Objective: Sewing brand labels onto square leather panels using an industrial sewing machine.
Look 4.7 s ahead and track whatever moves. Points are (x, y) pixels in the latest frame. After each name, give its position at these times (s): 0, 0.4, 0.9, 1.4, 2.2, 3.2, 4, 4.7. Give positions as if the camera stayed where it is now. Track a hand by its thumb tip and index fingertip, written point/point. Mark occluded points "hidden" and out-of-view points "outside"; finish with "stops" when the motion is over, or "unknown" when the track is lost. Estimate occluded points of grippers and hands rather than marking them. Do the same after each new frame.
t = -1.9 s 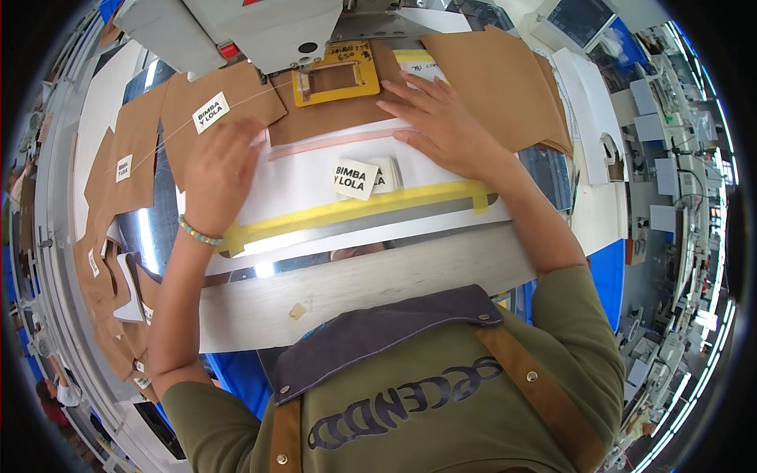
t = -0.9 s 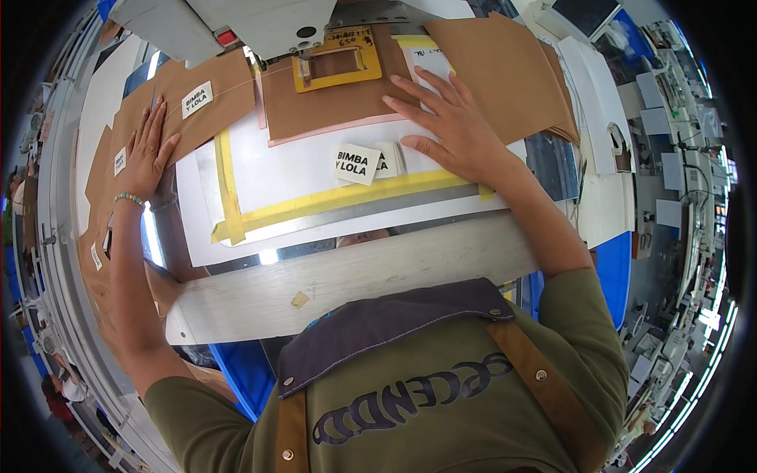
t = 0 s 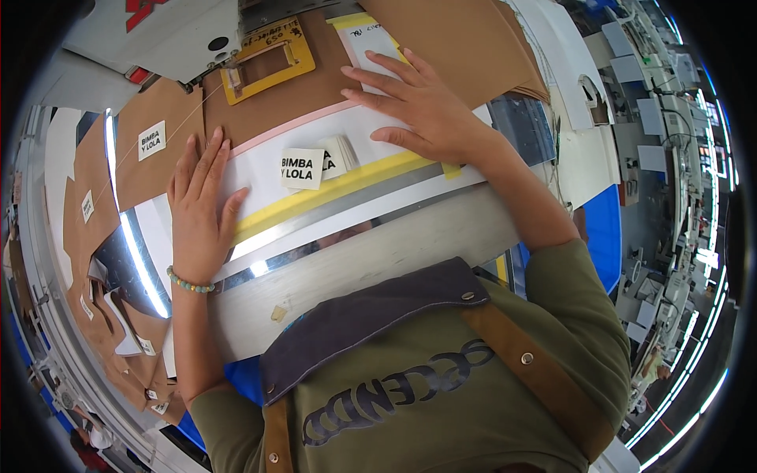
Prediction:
white BIMBA Y LOLA label: (302, 168) (302, 168) (302, 168) (302, 168) (285, 126) (267, 71) stops
left hand: (236, 188)/(226, 141) (235, 189)/(220, 144) (227, 191)/(216, 145) (228, 187)/(218, 143) (261, 148)/(269, 115) (265, 125)/(254, 78) (226, 133)/(219, 97) unknown
right hand: (372, 137)/(352, 89) (372, 140)/(353, 90) (372, 142)/(352, 95) (365, 140)/(348, 106) (316, 124)/(304, 117) (309, 87)/(290, 72) (293, 79)/(265, 81) (291, 72)/(263, 74)

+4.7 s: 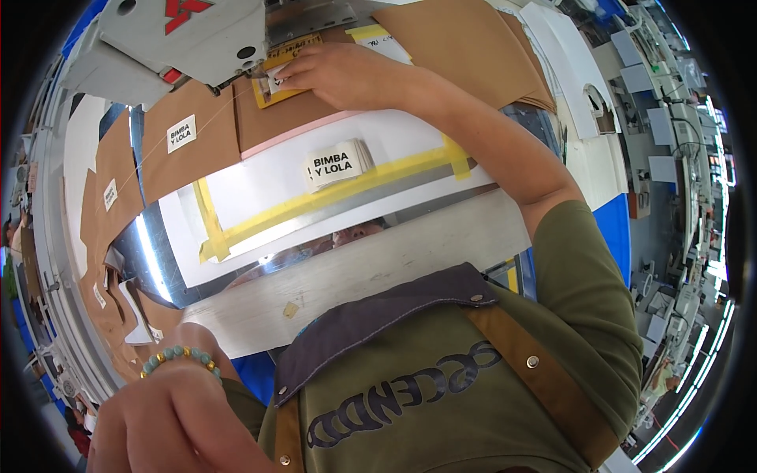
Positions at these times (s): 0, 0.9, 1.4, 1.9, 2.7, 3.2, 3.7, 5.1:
brown leather panel: (290, 106) (290, 106) (290, 106) (290, 106) (290, 106) (257, 98) (287, 96) (164, 153)
brown leather panel: (450, 52) (450, 52) (450, 52) (450, 52) (450, 52) (450, 52) (463, 46) (323, 69)
white BIMBA Y LOLA label: (284, 78) (285, 65) (256, 90) (253, 95) (251, 87) (251, 83) (283, 81) (155, 160)
right hand: (311, 81)/(284, 82) (377, 28)/(367, 18) (378, 31)/(367, 24) (377, 31)/(363, 22) (358, 51)/(344, 40) (328, 97)/(312, 82) (345, 106)/(355, 91) (319, 133)/(306, 127)

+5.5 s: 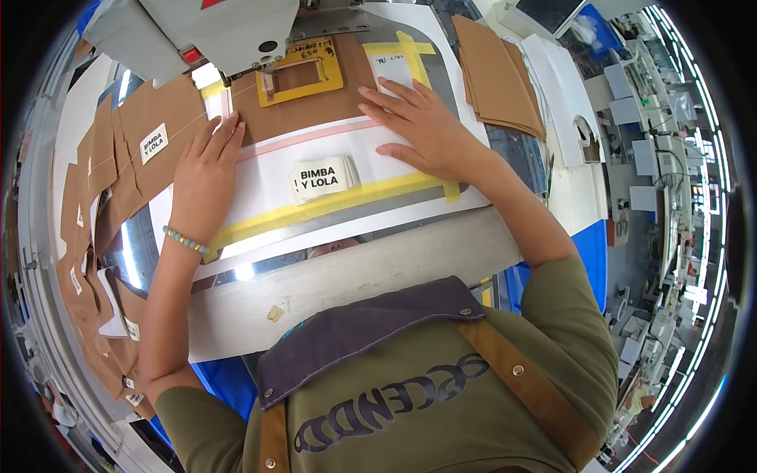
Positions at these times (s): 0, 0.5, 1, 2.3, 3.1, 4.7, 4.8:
brown leather panel: (303, 95) (308, 98) (296, 101) (297, 112) stops
white BIMBA Y LOLA label: (319, 179) (319, 179) (319, 179) (320, 180) (293, 84) stops
left hand: (230, 159)/(241, 125) (236, 183)/(236, 137) (250, 189)/(247, 140) (305, 207)/(306, 164) (268, 140)/(269, 102) (365, 460)/(438, 446) outside
right hand: (381, 146)/(366, 107) (388, 143)/(376, 96) (384, 151)/(368, 112) (351, 200)/(340, 178) (319, 90)/(310, 81) (323, 97)/(293, 97) (317, 95)/(288, 94)

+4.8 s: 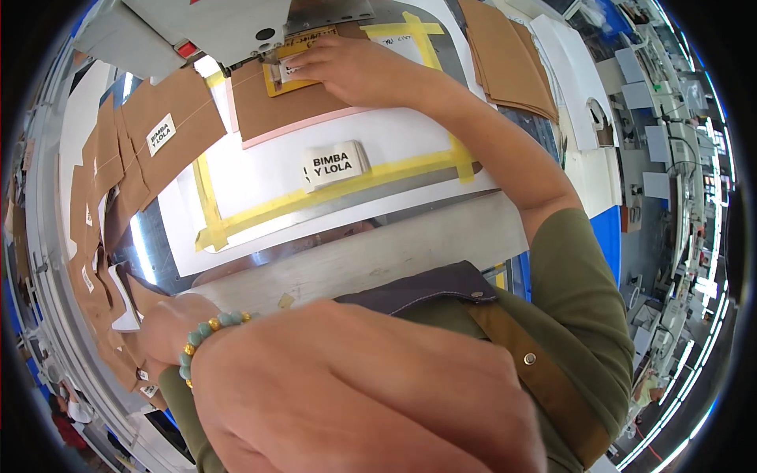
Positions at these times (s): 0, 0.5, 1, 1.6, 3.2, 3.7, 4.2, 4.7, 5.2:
brown leather panel: (293, 97) (293, 97) (293, 97) (293, 97) (293, 97) (287, 75) (182, 113) (160, 127) (159, 127)
brown leather panel: (505, 57) (505, 57) (505, 57) (505, 57) (505, 57) (505, 57) (505, 57) (480, 33) (387, 29)
white BIMBA Y LOLA label: (160, 134) (160, 134) (160, 134) (160, 134) (160, 134) (160, 134) (179, 114) (155, 128) (154, 128)
white BIMBA Y LOLA label: (295, 69) (295, 59) (296, 50) (278, 65) (278, 60) (277, 65) hidden hidden hidden
left hand: outside (269, 383)/(340, 347) (245, 111)/(249, 76) (271, 96)/(283, 70) (231, 117)/(228, 82) (224, 111)/(226, 98) (144, 165)/(144, 159) (121, 186)/(116, 168) (248, 156)/(253, 129)
right hand: (324, 76)/(295, 76) (303, 72)/(286, 60) (386, 23)/(379, 12) (399, 24)/(390, 16) unknown

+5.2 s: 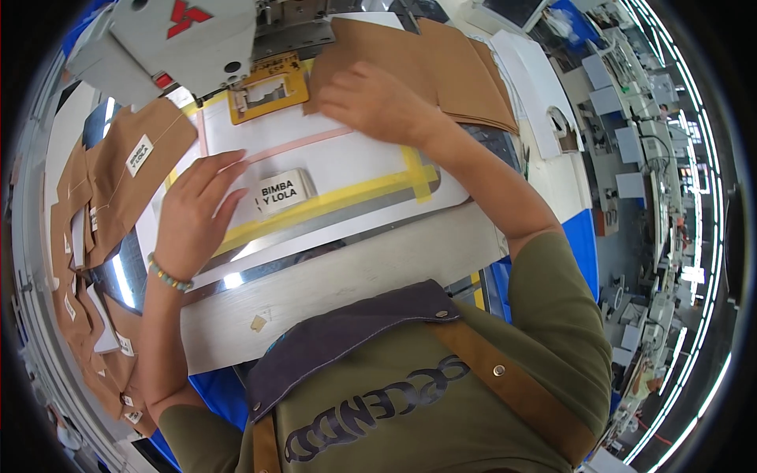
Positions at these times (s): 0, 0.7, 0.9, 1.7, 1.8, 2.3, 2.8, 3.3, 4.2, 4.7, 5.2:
brown leather panel: (376, 65) (276, 106) (268, 107) (270, 114) (273, 114) (273, 116) (260, 126) stops
white BIMBA Y LOLA label: (279, 192) (279, 192) (279, 192) (279, 192) (279, 192) (279, 192) (279, 192) (280, 190) (259, 111) (265, 97) (261, 99)
left hand: (233, 192)/(239, 165) (234, 199)/(234, 150) (225, 201)/(223, 156) (223, 200)/(218, 151) (223, 199)/(216, 149) (219, 202)/(217, 161) (248, 212)/(244, 160) (275, 218)/(273, 166) (238, 174)/(232, 132) (262, 147)/(261, 106) (252, 142)/(252, 112)
right hand: (338, 114)/(327, 110) (361, 140)/(343, 107) (355, 151)/(335, 114) (360, 139)/(343, 95) (362, 145)/(344, 101) (357, 161)/(338, 123) (319, 199)/(305, 175) (305, 194)/(306, 183) (296, 118)/(284, 112) (305, 108)/(289, 97) (296, 111)/(276, 102)

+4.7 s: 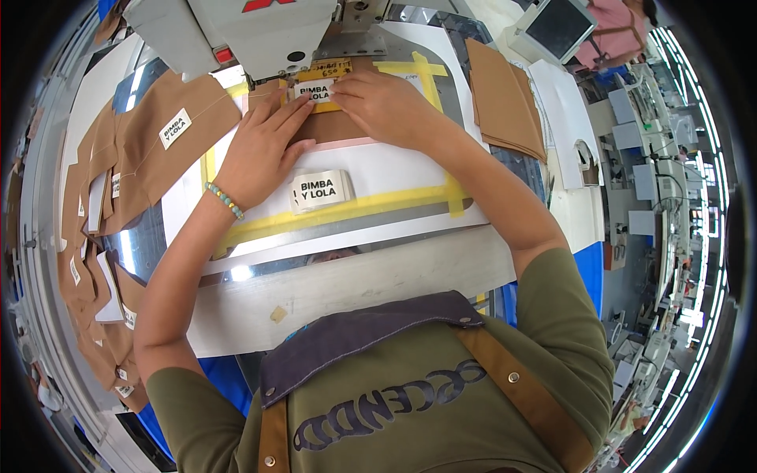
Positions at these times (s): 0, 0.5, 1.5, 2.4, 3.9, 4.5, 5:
white BIMBA Y LOLA label: (315, 93) (310, 95) (305, 91) (301, 79) (281, 94) (267, 89) (272, 88)
left hand: (303, 142)/(308, 102) (294, 136)/(299, 106) outside (240, 141)/(247, 104) (272, 126)/(288, 100) (241, 124)/(235, 88) (219, 126)/(224, 109)
right hand: (351, 110)/(336, 98) (341, 112)/(322, 100) (327, 101)/(305, 97) (392, 62)/(385, 49) (411, 65)/(404, 58) (413, 55)/(406, 45) (512, 93)/(512, 84)

